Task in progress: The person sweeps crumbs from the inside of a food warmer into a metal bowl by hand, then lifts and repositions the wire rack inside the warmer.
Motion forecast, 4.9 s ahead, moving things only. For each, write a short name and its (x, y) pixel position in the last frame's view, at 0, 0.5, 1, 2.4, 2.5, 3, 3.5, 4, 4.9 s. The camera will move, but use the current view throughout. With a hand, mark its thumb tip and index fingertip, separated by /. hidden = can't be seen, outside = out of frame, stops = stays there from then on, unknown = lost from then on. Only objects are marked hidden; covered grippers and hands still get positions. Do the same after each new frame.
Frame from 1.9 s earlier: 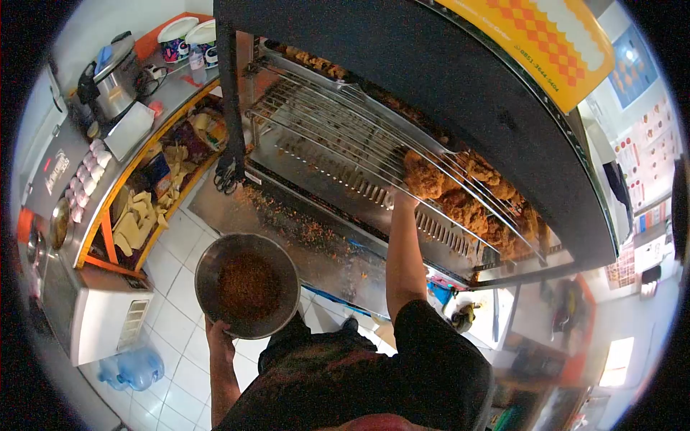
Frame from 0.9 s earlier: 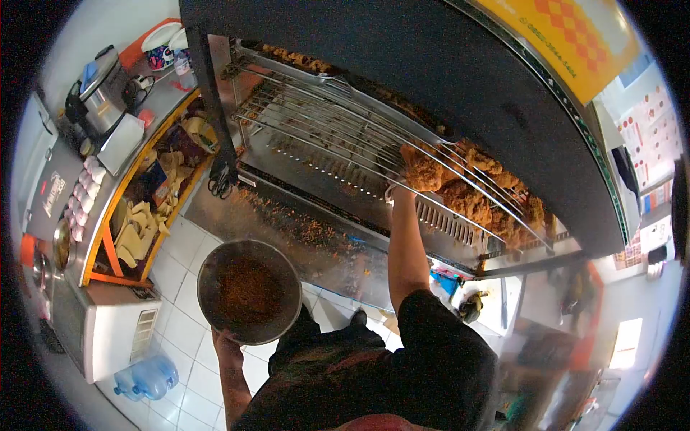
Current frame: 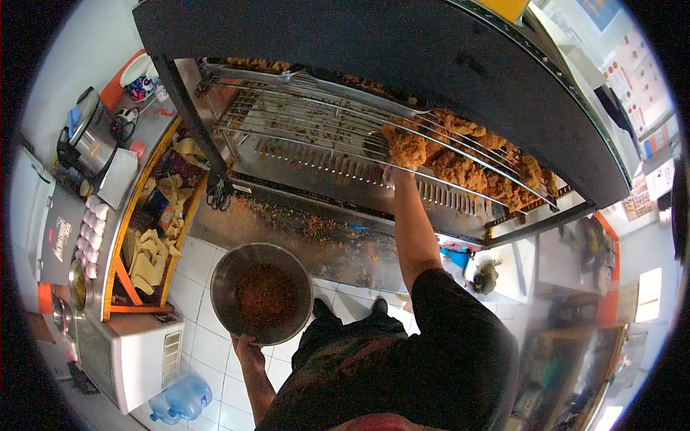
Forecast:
metal bowl of crumbs: (262, 294) (263, 296) (287, 294) (521, 270) stops
left hand: (250, 338)/(238, 321) (252, 341)/(239, 321) (265, 335)/(254, 312) (520, 289)/(509, 279) (520, 292)/(507, 280) (449, 314)/(441, 305) (308, 190)/(299, 180) (263, 129)/(269, 125) (237, 126)/(242, 123)
right hand: (417, 138)/(411, 126) (395, 156)/(395, 149) (426, 202)/(424, 196) (537, 319)/(532, 315) (532, 316)/(527, 312) (493, 292)/(509, 284) (470, 276)/(471, 265) (443, 188)/(439, 179) (438, 151)/(425, 137)

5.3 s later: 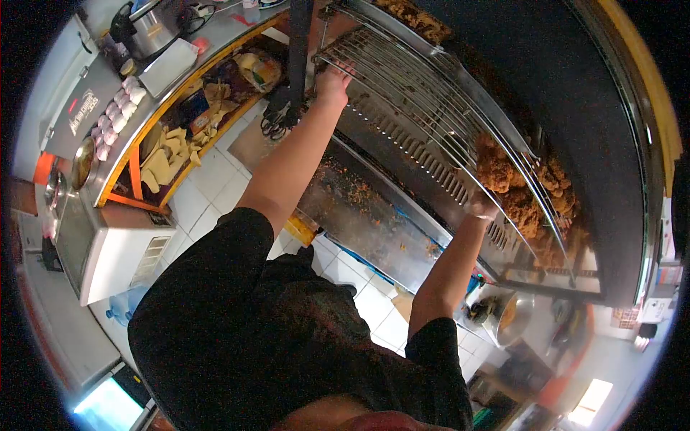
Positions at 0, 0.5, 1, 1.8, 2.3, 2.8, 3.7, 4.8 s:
left hand: (336, 63)/(338, 61) (336, 65)/(341, 63) (337, 62)/(340, 62) (333, 65)/(341, 67) (339, 83)/(341, 84) (337, 85)/(339, 85) (330, 79)/(329, 83) (322, 74)/(327, 73)

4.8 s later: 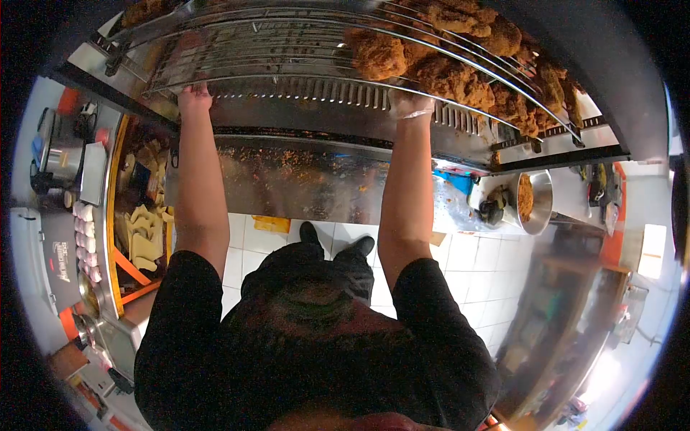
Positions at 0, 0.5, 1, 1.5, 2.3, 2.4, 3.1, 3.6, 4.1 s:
metal wire rack: (323, 56) (323, 54) (318, 54) (310, 59) (309, 65) (312, 67) (360, 65) (408, 63) (411, 66)
left hand: (185, 88)/(191, 83) (182, 87)/(187, 81) (188, 88)/(189, 85) (186, 95)/(190, 96) (185, 96)/(194, 99) (190, 105)/(198, 105) (335, 69)/(343, 62) (319, 62)/(333, 55) (319, 64)/(333, 54)
right hand: (435, 63)/(421, 50) (431, 68)/(420, 61) (427, 68)/(416, 60) (418, 76)/(415, 71) (414, 86)/(408, 80) (414, 88)/(409, 79) (416, 88)/(414, 81) (484, 112)/(491, 110) (502, 106)/(504, 109)

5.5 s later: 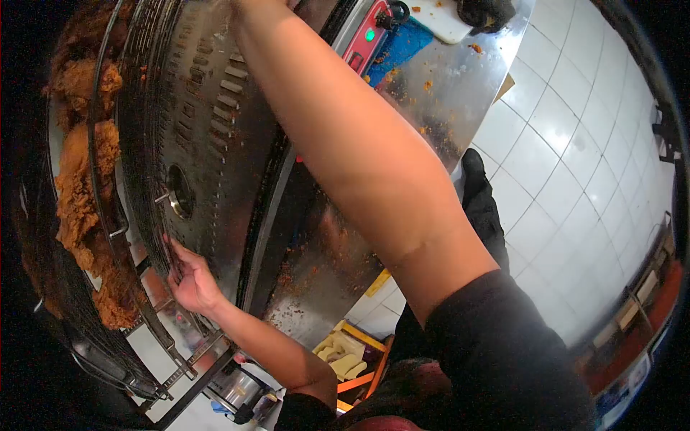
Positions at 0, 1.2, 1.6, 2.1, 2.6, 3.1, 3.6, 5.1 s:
metal wire rack: (149, 172) (167, 187) (172, 199) (180, 206) (184, 205) (188, 222) (183, 254) (186, 218)
left hand: (167, 269)/(163, 240) (188, 258)/(173, 223) (184, 259)/(172, 226) (181, 259)/(171, 231) (183, 256)/(173, 231) (189, 250)/(181, 231) (192, 258)/(184, 254) (443, 314)/(424, 301)
right hand: outside outside outside (256, 24)/(213, 55) (254, 25)/(230, 32) (249, 45)/(249, 60) (298, 54)/(293, 66) unknown

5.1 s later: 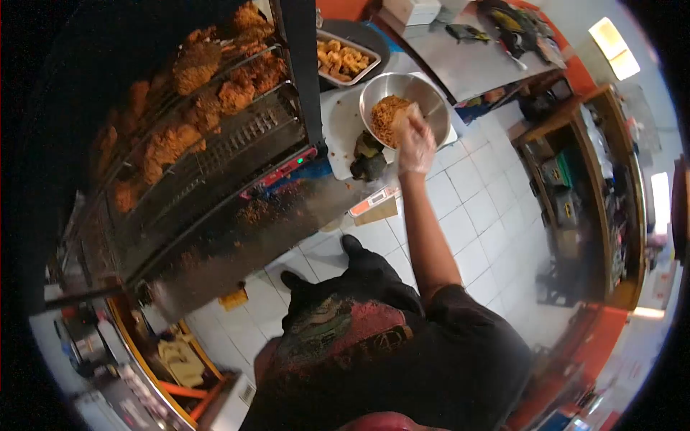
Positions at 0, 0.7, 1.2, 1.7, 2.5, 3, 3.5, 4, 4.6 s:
metal bowl of crumbs: (403, 110) (403, 110) (403, 110) (403, 110) (406, 113) (454, 140) (491, 225) (473, 206) (459, 233)
left hand: (275, 320)/(265, 311) (318, 340)/(311, 336) (341, 368)/(338, 362) (285, 379)/(295, 367) (419, 145)/(410, 144) (461, 185)/(450, 177) (500, 265)/(491, 260) (493, 241)/(483, 239) (486, 257)/(472, 254)
right hand: (404, 124)/(406, 118) (395, 168)/(394, 161) (278, 215)/(272, 206) (279, 280)/(274, 269) (511, 140)/(510, 135) (514, 151)/(509, 149) (522, 187)/(505, 192) (490, 171)/(478, 165) (461, 133)/(446, 131)

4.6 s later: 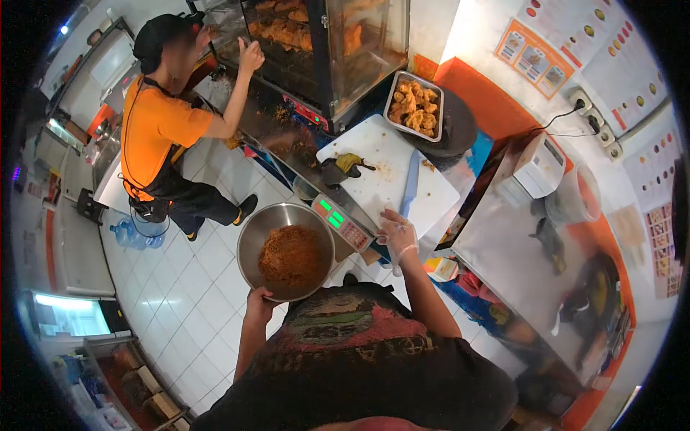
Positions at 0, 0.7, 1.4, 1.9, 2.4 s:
metal bowl of crumbs: (286, 252) (277, 260) (267, 252) (291, 242) (301, 236)
left hand: (270, 293)/(273, 281) (265, 293)/(270, 296) (256, 293)/(260, 281) (273, 280)/(275, 270) (282, 272)/(281, 261)
right hand: (385, 221)/(385, 212) (361, 189)/(364, 173) (405, 173)/(407, 169) (421, 163)/(421, 162) (340, 185)/(341, 180)

